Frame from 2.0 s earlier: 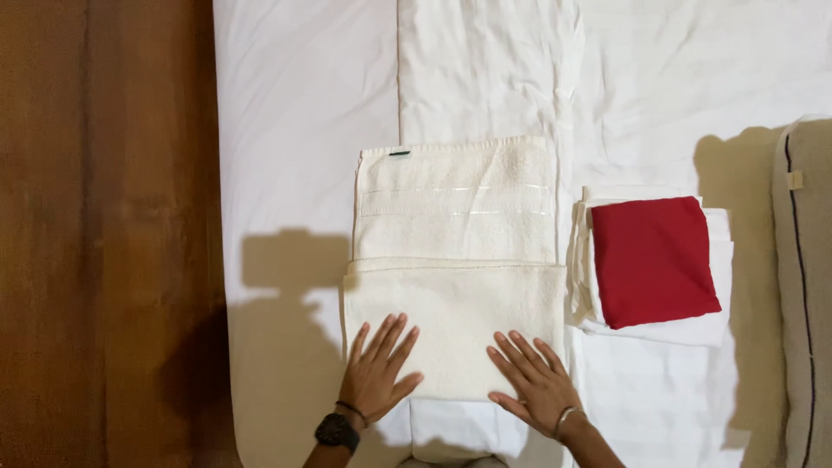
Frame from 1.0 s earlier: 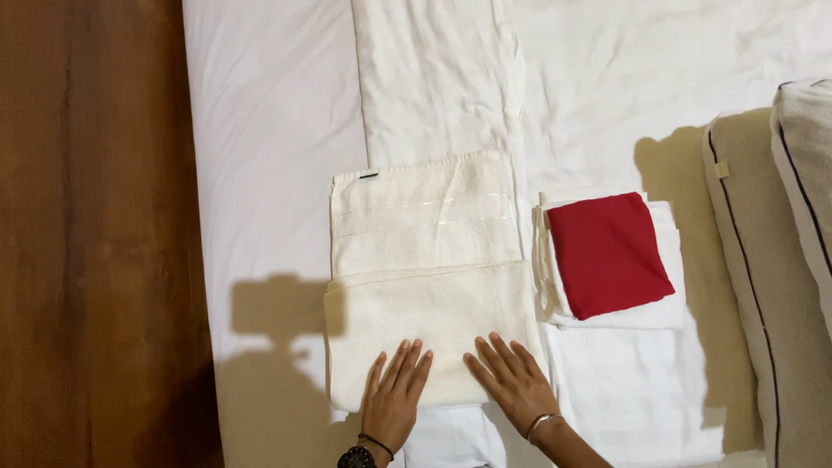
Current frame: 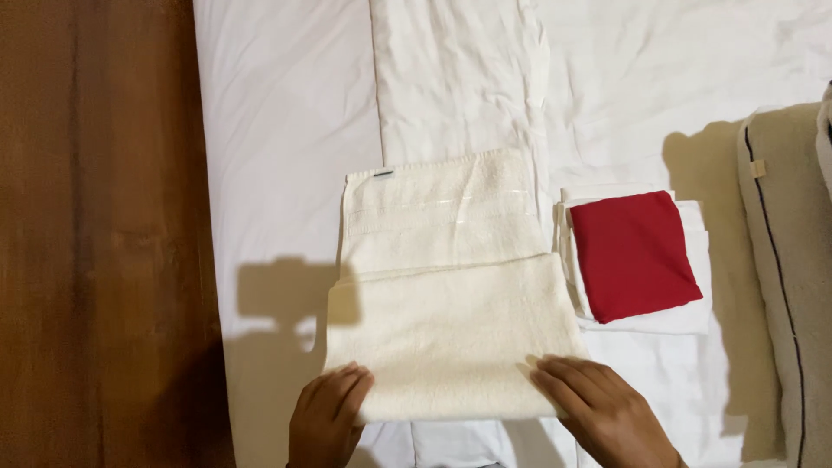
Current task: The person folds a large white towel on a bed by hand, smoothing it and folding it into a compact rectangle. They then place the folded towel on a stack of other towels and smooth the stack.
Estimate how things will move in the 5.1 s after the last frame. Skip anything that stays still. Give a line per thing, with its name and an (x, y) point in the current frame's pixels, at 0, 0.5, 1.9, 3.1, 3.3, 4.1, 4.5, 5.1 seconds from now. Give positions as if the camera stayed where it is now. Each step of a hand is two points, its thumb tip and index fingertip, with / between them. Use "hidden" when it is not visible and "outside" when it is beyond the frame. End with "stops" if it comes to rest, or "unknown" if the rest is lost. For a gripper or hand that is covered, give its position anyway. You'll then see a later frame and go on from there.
cream towel with green label: (450, 296) (463, 361) (455, 295) (459, 303) (459, 303) (465, 285) (480, 315) (549, 447)
white towel with orange stain: hidden (446, 221) (446, 221) (446, 221) (446, 221) (446, 221) (446, 221) (443, 285)
right hand: (552, 410)/(533, 370) (565, 448)/(585, 435) (545, 305)/(558, 300) (459, 290)/(467, 258) (471, 292)/(491, 257) (473, 370)/(474, 362) (483, 364)/(530, 341) outside/(605, 425)

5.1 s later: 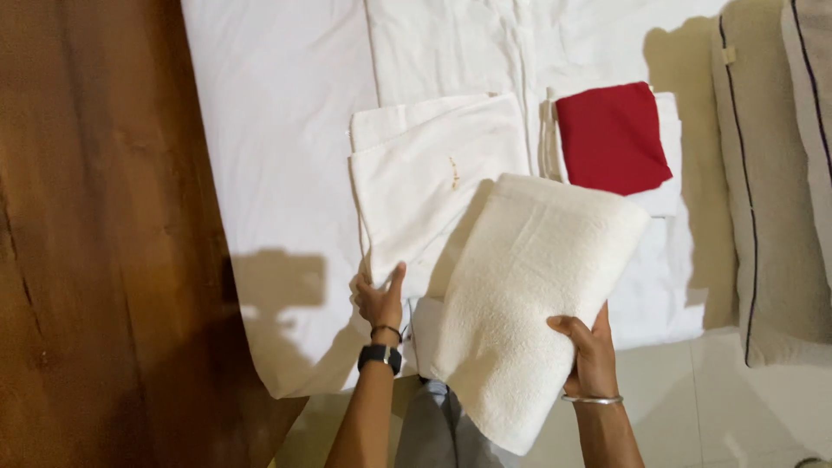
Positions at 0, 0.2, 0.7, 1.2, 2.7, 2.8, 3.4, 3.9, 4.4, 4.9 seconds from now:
cream towel with green label: (533, 299) (533, 296) (505, 277) (473, 177) (464, 191) (461, 192) (485, 157) (483, 181) stops
white towel with orange stain: (437, 185) (428, 189) (315, 254) stops
left hand: (401, 266)/(364, 273) (395, 260)/(387, 263) (265, 316)/(239, 331) (321, 278)/(297, 265) (443, 219)/(409, 213) (443, 225)/(408, 215) (451, 171)/(417, 157) (459, 247)/(442, 230) (481, 189)/(476, 158) (483, 169)/(478, 137)
right hand: (556, 330)/(582, 278) (561, 332)/(582, 275) (556, 297)/(554, 266) (527, 209)/(521, 165) (502, 233)/(527, 228) (496, 240)/(524, 231) (523, 182)/(552, 144) (514, 214)/(542, 182) (505, 181)/(509, 150) (482, 155)/(493, 127)

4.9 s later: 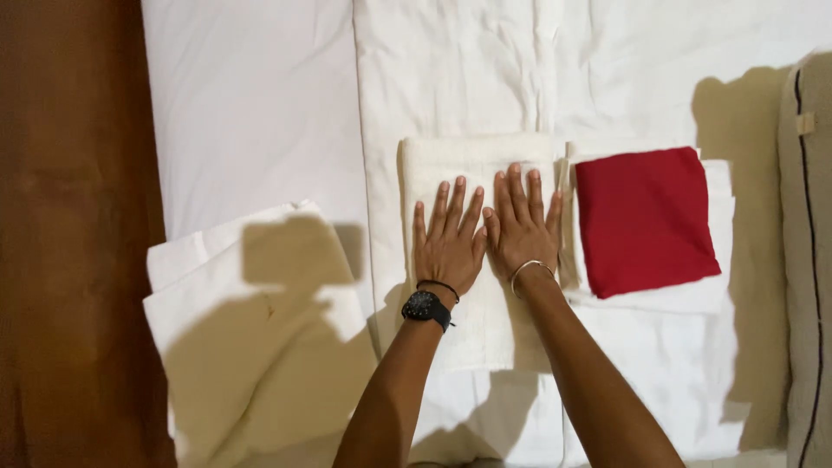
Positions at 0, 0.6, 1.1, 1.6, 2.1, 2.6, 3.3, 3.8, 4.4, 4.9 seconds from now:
white towel with orange stain: (263, 335) (263, 335) (263, 335) (263, 335) (275, 297) (226, 381) outside outside hidden hidden
left hand: (484, 226)/(481, 187) (468, 216)/(449, 176) (459, 287)/(440, 248) (361, 363)/(344, 329) (224, 354)/(187, 344) (276, 438)/(250, 419) outside outside unknown
right hand: (484, 211)/(500, 175) (483, 218)/(501, 182) (479, 282)/(493, 245) (443, 342)/(441, 309) (335, 398)/(328, 357) (242, 419)/(266, 383) outside outside unknown

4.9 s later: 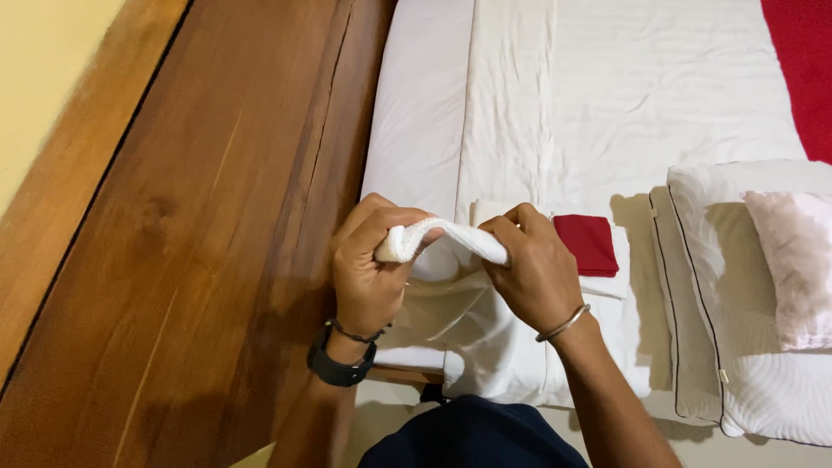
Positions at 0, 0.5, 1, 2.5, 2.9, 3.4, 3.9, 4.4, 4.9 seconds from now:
white towel with orange stain: (445, 279) (400, 280) (318, 275) (416, 278) (430, 284) (432, 274) (433, 303) (422, 298) (406, 276)
left hand: (442, 229)/(435, 221) (327, 202)/(324, 209) (93, 231)/(95, 226) (402, 290)/(397, 279) (409, 306)/(402, 282) (428, 302)/(413, 277) (414, 307)/(411, 280) (383, 286)/(382, 267) (267, 256)/(247, 232)
right hand: (491, 256)/(481, 239) (494, 266)/(482, 260) (518, 261)/(510, 254) (414, 288)/(418, 273) (427, 296)/(426, 281) (445, 287)/(432, 266) (454, 301)/(437, 274) (467, 292)/(459, 270) (542, 263)/(569, 260)

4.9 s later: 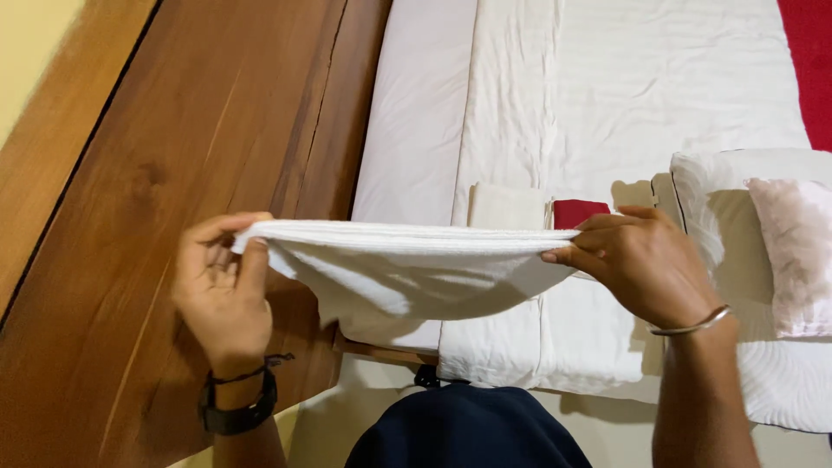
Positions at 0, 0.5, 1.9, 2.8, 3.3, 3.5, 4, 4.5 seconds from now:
white towel with orange stain: (410, 266) (418, 246) (503, 207) (488, 215) stops
left hand: (265, 243)/(244, 216) (231, 213)/(230, 185) (414, 246)/(422, 240) (415, 250)/(415, 253) (436, 237)/(433, 242) (431, 236)/(429, 233) (432, 241)/(430, 246) (435, 233)/(432, 241)
right hand: (550, 257)/(577, 254) (589, 250)/(600, 229) (573, 276)/(581, 263) (556, 283)/(552, 277) (536, 257)/(537, 259) (541, 250)/(543, 247) (536, 252)/(537, 255) (537, 236)/(538, 242)

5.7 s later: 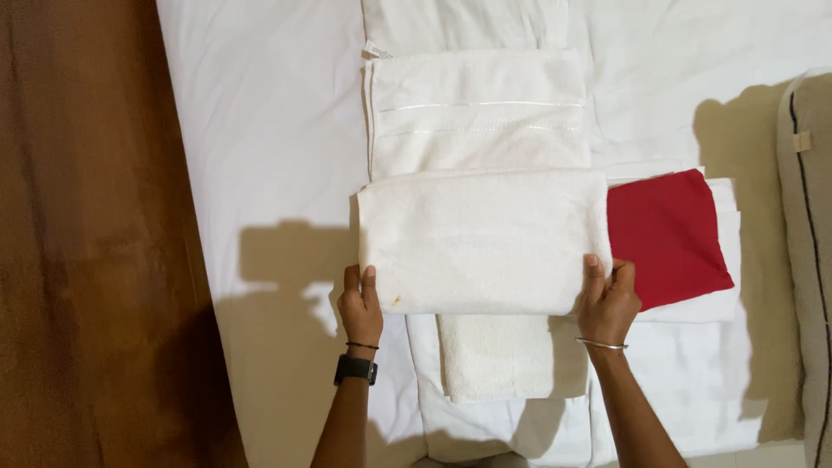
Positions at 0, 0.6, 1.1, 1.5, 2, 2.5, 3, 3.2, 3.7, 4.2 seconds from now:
white towel with orange stain: (481, 186) (480, 182) (480, 182) (480, 182) (480, 182) (480, 182) (493, 150) (524, 177) (494, 343) (509, 290)
left hand: (370, 268)/(370, 274) (398, 264)/(388, 250) (474, 227)/(475, 196) (447, 218)/(428, 187) (455, 266)/(443, 229) (410, 300)/(411, 262) (371, 238)/(375, 198) (350, 235)/(350, 203) (380, 458)/(390, 427) (383, 338)/(356, 313)
right hand: (591, 259)/(601, 269) (557, 269)/(571, 247) (494, 223)/(512, 182) (549, 211)/(582, 179) (487, 260)/(500, 220) (536, 306)/(524, 271) (645, 224)/(624, 198) (741, 232)/(711, 214) outside/(600, 448) (651, 348)/(663, 318)

